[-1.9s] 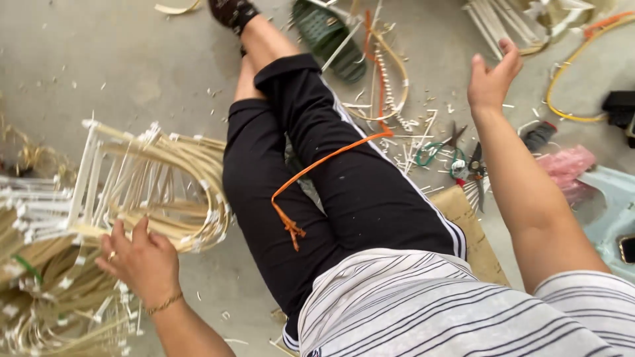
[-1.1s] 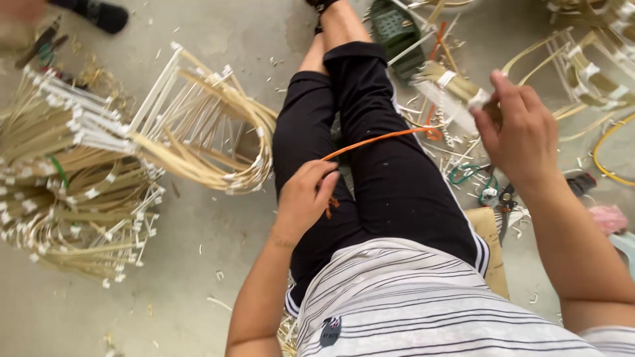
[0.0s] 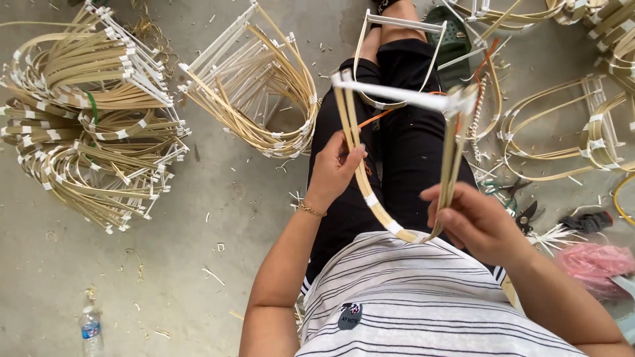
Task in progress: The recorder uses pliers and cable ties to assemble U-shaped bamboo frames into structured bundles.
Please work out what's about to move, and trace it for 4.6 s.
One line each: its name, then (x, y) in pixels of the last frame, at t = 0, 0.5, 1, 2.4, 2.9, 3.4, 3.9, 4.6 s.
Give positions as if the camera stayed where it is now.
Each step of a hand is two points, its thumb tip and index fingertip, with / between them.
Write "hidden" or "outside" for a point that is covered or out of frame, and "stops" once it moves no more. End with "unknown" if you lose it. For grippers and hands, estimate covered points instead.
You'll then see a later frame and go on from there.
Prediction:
red-handled pruning shears: (524, 218) (524, 218) (524, 218) (524, 218) (524, 218) (524, 218) (446, 185) (468, 173)
U-shaped bamboo frame: (402, 154) (404, 146) (393, 164) (363, 207) (406, 206) (315, 194) (332, 203) (340, 239)
left hand: (361, 148)/(359, 132) (341, 136)/(340, 119) (339, 142)/(322, 111) (415, 241)/(417, 227) (411, 198)/(431, 190) (358, 120)/(377, 121) (354, 132)/(365, 117) (361, 164)/(378, 153)
right hand: (443, 214)/(427, 198) (449, 189)/(444, 163) (431, 193)/(426, 160) (416, 235)/(428, 258) (530, 198)/(528, 195) (524, 255)/(532, 256) (478, 197)/(478, 175) (463, 216)/(448, 187)

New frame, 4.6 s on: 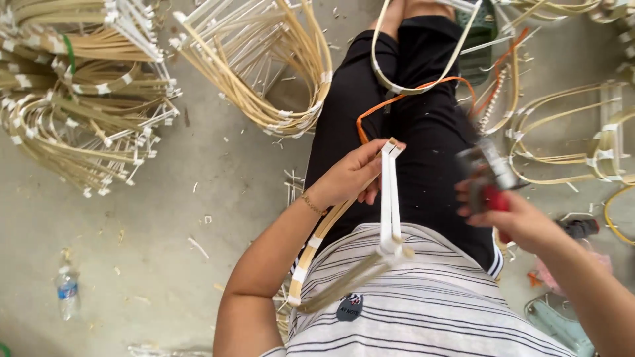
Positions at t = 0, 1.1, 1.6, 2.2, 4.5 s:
red-handled pruning shears: (486, 178) (416, 180) (526, 170) (516, 215) hidden
bundle of U-shaped bamboo frames: (258, 64) (258, 64) (258, 64) (245, 83) (261, 226)
U-shaped bamboo frame: (352, 233) (352, 234) (262, 48) (171, 83) hidden
left hand: (385, 158)/(403, 148) (381, 166)/(393, 171) (217, 16)/outside (227, 106)/(210, 112) (252, 146)/(246, 139)
right hand: (476, 222)/(463, 190) (426, 206)/(419, 180) (502, 207)/(508, 191) (507, 230)/(500, 226) unknown

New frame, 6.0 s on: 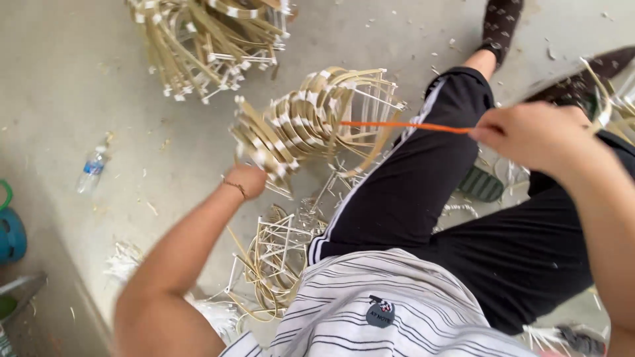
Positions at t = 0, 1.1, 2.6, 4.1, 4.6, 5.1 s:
orange tying strap: (407, 125) (334, 42) (467, 22) stops
bundle of U-shaped bamboo frames: (313, 124) (357, 8) outside stops
U-shaped bamboo frame: (607, 99) (607, 99) (552, 94) (514, 190) (579, 167) (559, 169)
left hand: (257, 179)/(255, 180) outside (409, 102)/(412, 116) (441, 152)/(446, 137) (476, 153)/(468, 156) (470, 156)/(466, 157)
right hand: (477, 136)/(485, 134) (513, 194)/(506, 180) (484, 189)/(481, 181) (522, 233)/(507, 220) (550, 234)/(546, 221) (556, 220)/(547, 203)

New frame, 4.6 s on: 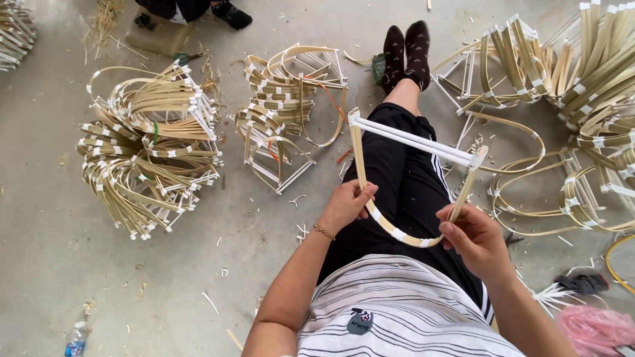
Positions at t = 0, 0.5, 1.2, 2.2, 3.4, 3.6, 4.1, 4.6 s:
U-shaped bamboo frame: (412, 178) (407, 184) (391, 181) (472, 185) (277, 211) (291, 188) stops
U-shaped bamboo frame: (501, 142) (501, 142) (501, 142) (501, 142) (501, 142) (501, 142) (501, 142) (459, 145)
left hand: (374, 188)/(374, 191) (373, 191)/(375, 192) (354, 164)/(358, 155) (415, 213)/(418, 176) (256, 234)/(264, 236) (284, 230)/(290, 240) (275, 241)/(273, 233) (291, 234)/(284, 235)
right hand: (445, 226)/(440, 217) (446, 213)/(436, 202) (429, 225)/(427, 202) (456, 204)/(451, 186) (458, 203)/(458, 192) (454, 198)/(465, 186) (481, 192)/(492, 185) (508, 182)/(503, 184)

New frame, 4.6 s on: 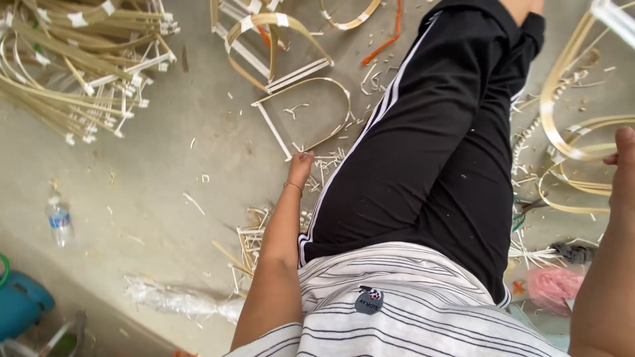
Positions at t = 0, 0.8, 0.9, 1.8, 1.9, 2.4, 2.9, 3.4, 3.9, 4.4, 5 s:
U-shaped bamboo frame: (590, 84) (503, 125) (508, 126) (504, 155) (508, 166) (445, 87) (336, 91) stops
U-shaped bamboo frame: hidden hidden hidden hidden hidden hidden hidden outside (556, 120) (530, 169) (450, 128)
left hand: (316, 156)/(307, 154) (437, 119)/(446, 108) (434, 122)/(442, 112) (447, 141)/(455, 99) (465, 182)/(480, 131) (370, 97)/(365, 74) (299, 117)/(306, 128) (337, 112)/(339, 110) (437, 91)/(452, 109) (425, 137)/(436, 135) (398, 99)/(406, 91)
right hand: (624, 143)/(613, 142) (545, 219)/(571, 190) (548, 220)/(569, 187) (559, 177)/(561, 146) (554, 170)/(550, 147) (558, 162)/(570, 131) (534, 167)/(549, 159) (527, 177)/(535, 172) (483, 211)/(491, 189) (559, 191)/(559, 161) (540, 205)/(561, 162)

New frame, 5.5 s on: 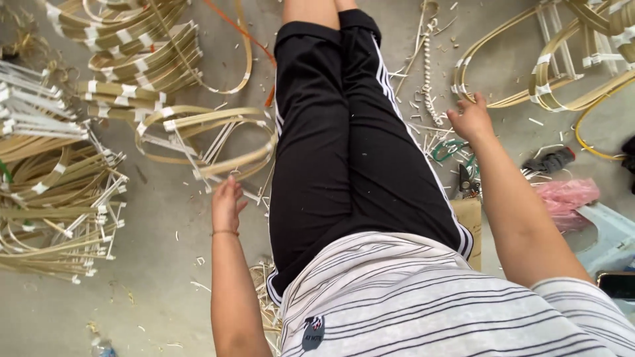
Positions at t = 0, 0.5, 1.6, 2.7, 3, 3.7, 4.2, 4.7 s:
U-shaped bamboo frame: (506, 58) (423, 84) (384, 122) (383, 165) (397, 163) (422, 162) (421, 167) (397, 170)
left hand: (225, 178)/(230, 181) (278, 148)/(289, 142) (308, 188)/(293, 161) (329, 223)/(310, 197) (342, 239)/(315, 202) (357, 204)/(365, 198) (353, 206)/(364, 197) (353, 207)/(360, 197)
right hand: (449, 112)/(460, 102) (419, 131)/(420, 126) (410, 128)/(405, 100) (376, 148)/(379, 122) (382, 140)/(382, 123) (374, 157)/(365, 141) (371, 161)/(364, 142) (363, 165)/(360, 144)

